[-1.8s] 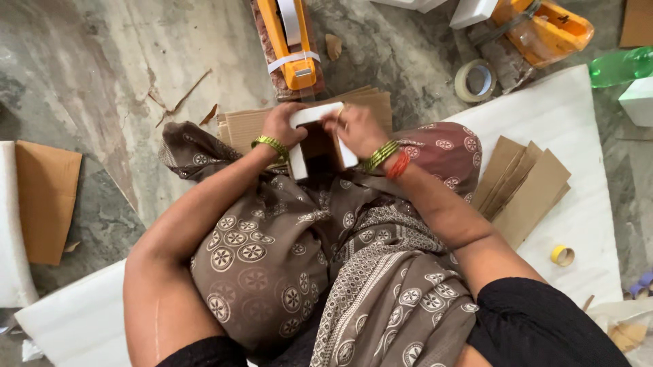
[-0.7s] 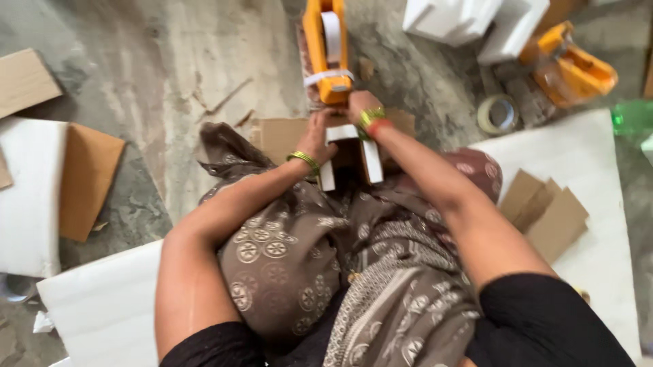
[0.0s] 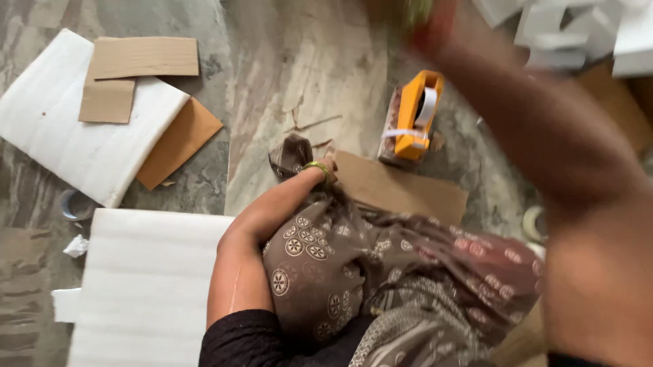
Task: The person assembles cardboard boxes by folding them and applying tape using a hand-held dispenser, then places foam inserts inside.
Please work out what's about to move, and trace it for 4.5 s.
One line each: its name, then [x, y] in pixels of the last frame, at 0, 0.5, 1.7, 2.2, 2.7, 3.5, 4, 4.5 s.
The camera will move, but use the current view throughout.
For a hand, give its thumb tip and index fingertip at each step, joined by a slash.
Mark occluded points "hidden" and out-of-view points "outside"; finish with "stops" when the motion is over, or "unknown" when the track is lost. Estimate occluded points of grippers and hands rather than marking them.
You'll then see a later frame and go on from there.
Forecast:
white U-shaped foam insert: [607, 128] [607, 128] hidden hidden outside [607, 190] [506, 223] [559, 203]
single brown cardboard strip: [400, 190] [400, 190] [400, 190] [400, 190] [400, 190] [400, 190] [400, 190] [439, 182]
left hand: [335, 178]/[337, 167] [328, 182]/[327, 169] [415, 230]/[395, 225] [411, 233]/[402, 225] [401, 248]/[387, 243] [402, 246]/[397, 235] [407, 225]/[402, 220] [385, 178]/[373, 161]
right hand: [410, 100]/[407, 88] [430, 201]/[426, 197] [423, 228]/[425, 226] [422, 241]/[422, 235] [558, 154]/[583, 139] [518, 165]/[522, 147] [457, 184]/[471, 160] [471, 197]/[476, 182]

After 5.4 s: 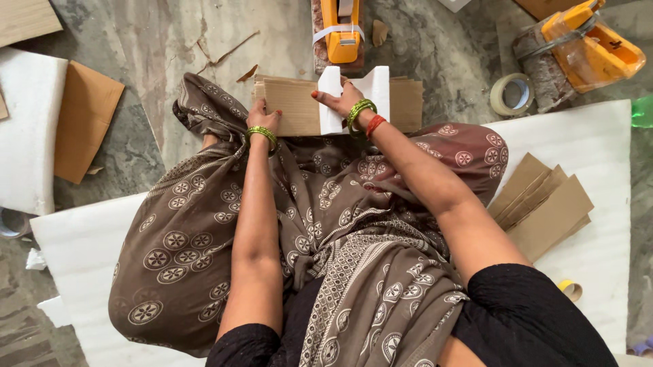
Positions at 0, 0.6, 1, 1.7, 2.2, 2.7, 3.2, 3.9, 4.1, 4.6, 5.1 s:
white U-shaped foam insert: [353, 99] [344, 94] [344, 98] [349, 99] [357, 117] [358, 121] [368, 124] [356, 114] [357, 110] [357, 94] [368, 114]
single brown cardboard strip: [324, 107] [326, 96] [332, 97] [332, 97] [345, 118] [348, 132] [370, 141] [360, 137] [353, 134] [336, 127] [336, 127]
bunch of orange-brown cardboard sheets: [546, 6] [546, 6] [546, 6] [546, 6] [546, 6] [546, 6] [546, 6] [546, 6] [546, 6] outside [573, 44]
left hand: [279, 112]/[270, 100] [322, 111]/[309, 84] [318, 111]/[308, 85] [322, 110]/[307, 89] [318, 107]/[322, 80] [341, 164]/[341, 91] [328, 164]/[338, 93] [327, 165]/[342, 99] [335, 159]/[354, 100] [342, 145]/[363, 84] [358, 145]/[384, 103]
right hand: [314, 96]/[339, 79] [309, 82]/[317, 75] [407, 86]/[412, 84] [382, 94]/[377, 66] [365, 133]/[358, 112] [336, 128]/[332, 124] [342, 132]/[343, 101] [458, 21]/outside unknown

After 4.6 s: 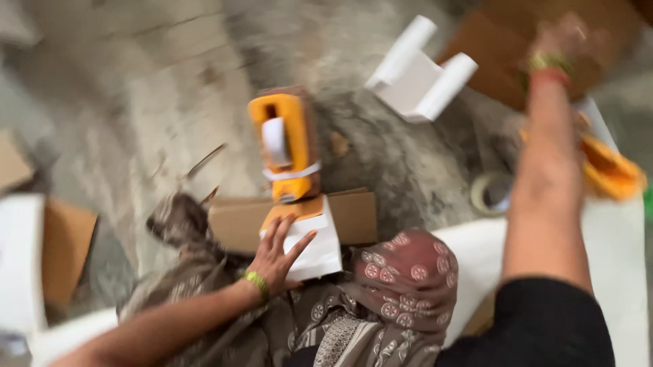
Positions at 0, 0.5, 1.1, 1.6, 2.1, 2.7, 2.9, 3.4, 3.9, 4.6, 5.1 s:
white U-shaped foam insert: [306, 243] [313, 272] outside stops
bunch of orange-brown cardboard sheets: [531, 46] [525, 221] [321, 358] outside outside outside outside outside outside outside outside
left hand: [299, 285]/[312, 230] [322, 274]/[344, 233] [292, 268]/[283, 207] outside outside/[274, 353] outside outside outside/[246, 347] outside/[301, 361] [264, 363]/[257, 325] outside
right hand: [529, 79]/[553, 56] [532, 194]/[556, 181] [373, 316]/[379, 309] outside/[348, 354] outside/[352, 342] outside outside outside outside/[368, 323] outside/[331, 319] [336, 352]/[332, 314]

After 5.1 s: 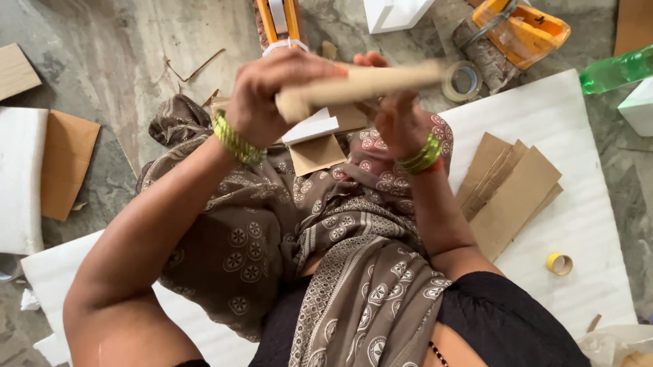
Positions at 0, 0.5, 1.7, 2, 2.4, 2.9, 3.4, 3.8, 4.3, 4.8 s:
bunch of orange-brown cardboard sheets: [357, 87] [343, 82] [330, 78] [326, 69] [326, 92] [356, 104] [342, 115] [348, 142] [335, 149] [324, 164]
left hand: [326, 98]/[332, 80] [253, 77]/[246, 5] [280, 62]/[259, 4] [305, 107]/[304, 81] [306, 98]/[308, 85] [333, 124]/[332, 90] [320, 138]/[338, 128] [335, 163]/[349, 142] [324, 157]/[325, 146] [312, 149]/[314, 137]
right hand: [365, 94]/[357, 76] [362, 102]/[364, 74] [363, 99]/[362, 78] [355, 107]/[357, 89] [364, 76]/[365, 61] [332, 116]/[352, 80] [370, 130]/[382, 131] [371, 149]/[380, 136] [358, 152]/[355, 125] [338, 143]/[333, 133]

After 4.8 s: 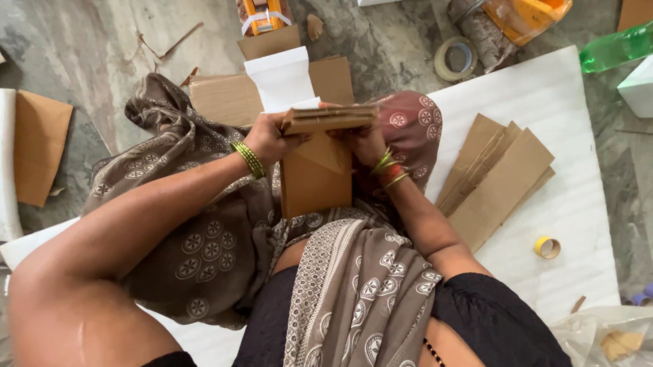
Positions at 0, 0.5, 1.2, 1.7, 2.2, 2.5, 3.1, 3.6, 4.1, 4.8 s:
bunch of orange-brown cardboard sheets: [320, 153] [316, 154] [318, 160] [338, 74] [306, 69] [326, 102] [349, 112] [337, 132] [330, 130] [327, 154]
left hand: [308, 137]/[310, 125] [304, 136]/[315, 115] [307, 141]/[301, 98] [289, 105]/[281, 85] [291, 92]/[293, 85] [311, 84]/[287, 37] [310, 113]/[307, 94] [316, 131]/[320, 116] [311, 130]/[309, 105] [307, 148]/[309, 129]
right hand: [335, 131]/[329, 120] [333, 126]/[329, 112] [339, 154]/[325, 146] [385, 82]/[399, 70] [324, 118]/[325, 82] [336, 102]/[334, 79] [347, 102]/[341, 95] [365, 124]/[360, 113] [359, 126]/[354, 104] [344, 144]/[339, 124]

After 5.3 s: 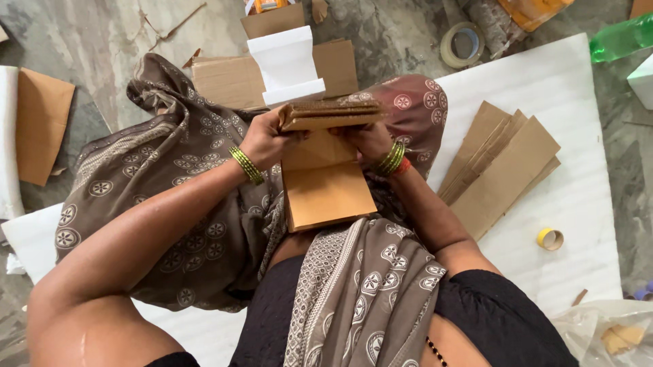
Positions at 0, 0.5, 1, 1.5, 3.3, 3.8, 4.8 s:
bunch of orange-brown cardboard sheets: [324, 161] [321, 166] [320, 174] [322, 179] [340, 127] [352, 120] [410, 10]
left hand: [303, 137]/[307, 121] [295, 152]/[295, 122] [301, 161]/[306, 142] [289, 167]/[285, 133] [302, 86]/[304, 70] [294, 47]/[295, 34] [290, 67]/[293, 58]
right hand: [343, 136]/[337, 127] [352, 149]/[341, 126] [336, 142]/[330, 139] [329, 151]/[325, 145] [362, 84]/[349, 70] [362, 72]/[360, 73] outside

